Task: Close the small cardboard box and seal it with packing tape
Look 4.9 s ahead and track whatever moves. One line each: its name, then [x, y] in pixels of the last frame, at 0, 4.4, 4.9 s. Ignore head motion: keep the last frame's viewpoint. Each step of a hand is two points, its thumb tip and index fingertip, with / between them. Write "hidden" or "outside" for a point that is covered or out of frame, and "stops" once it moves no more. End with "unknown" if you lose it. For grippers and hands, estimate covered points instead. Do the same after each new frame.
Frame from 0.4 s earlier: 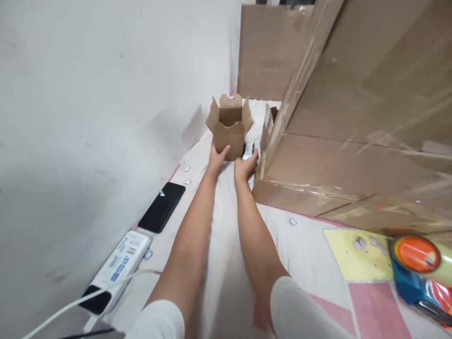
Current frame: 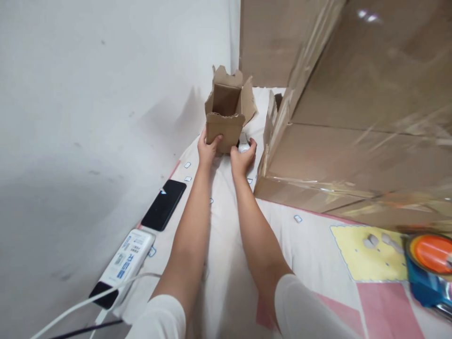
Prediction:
small cardboard box: [227, 118] outside outside
small black and white packet: [244, 144] outside outside
left hand: [222, 135]/[214, 126] outside/[348, 299] unknown
right hand: [238, 149]/[251, 139] outside unknown

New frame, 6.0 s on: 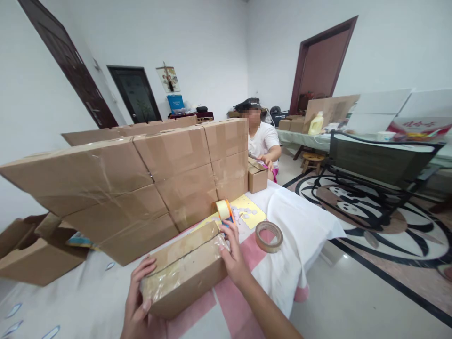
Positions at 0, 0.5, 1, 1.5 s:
left hand: [149, 293]/[155, 269] [149, 299]/[158, 275] [148, 299]/[157, 282] [142, 309]/[157, 279]
right hand: [221, 244]/[218, 229] [221, 242]/[213, 236] [221, 213]/[227, 201] [215, 219]/[220, 220]

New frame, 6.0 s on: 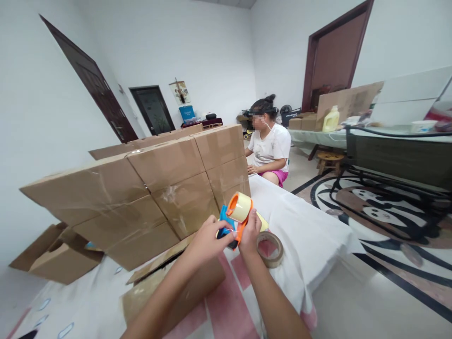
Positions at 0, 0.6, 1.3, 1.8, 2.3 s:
left hand: [235, 231]/[233, 234] [234, 235]/[237, 241] [229, 239]/[232, 243] [231, 244]/[233, 248] [235, 277]/[228, 279]

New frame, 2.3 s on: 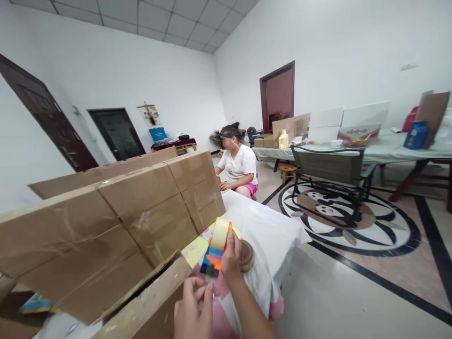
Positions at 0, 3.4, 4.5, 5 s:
orange and blue tape dispenser: hidden [198, 333] hidden [211, 237]

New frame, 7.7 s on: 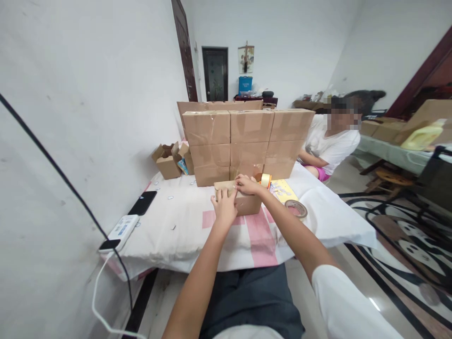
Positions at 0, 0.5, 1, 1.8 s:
strip of clear tape: [234, 187] [235, 189] [235, 188] [242, 195]
left hand: [233, 205]/[236, 190] [239, 206]/[241, 192] [235, 207]/[241, 196] [233, 211]/[238, 204]
right hand: [236, 187]/[236, 189] [237, 189]/[237, 188] [237, 188]/[237, 184] [262, 226]/[265, 192]

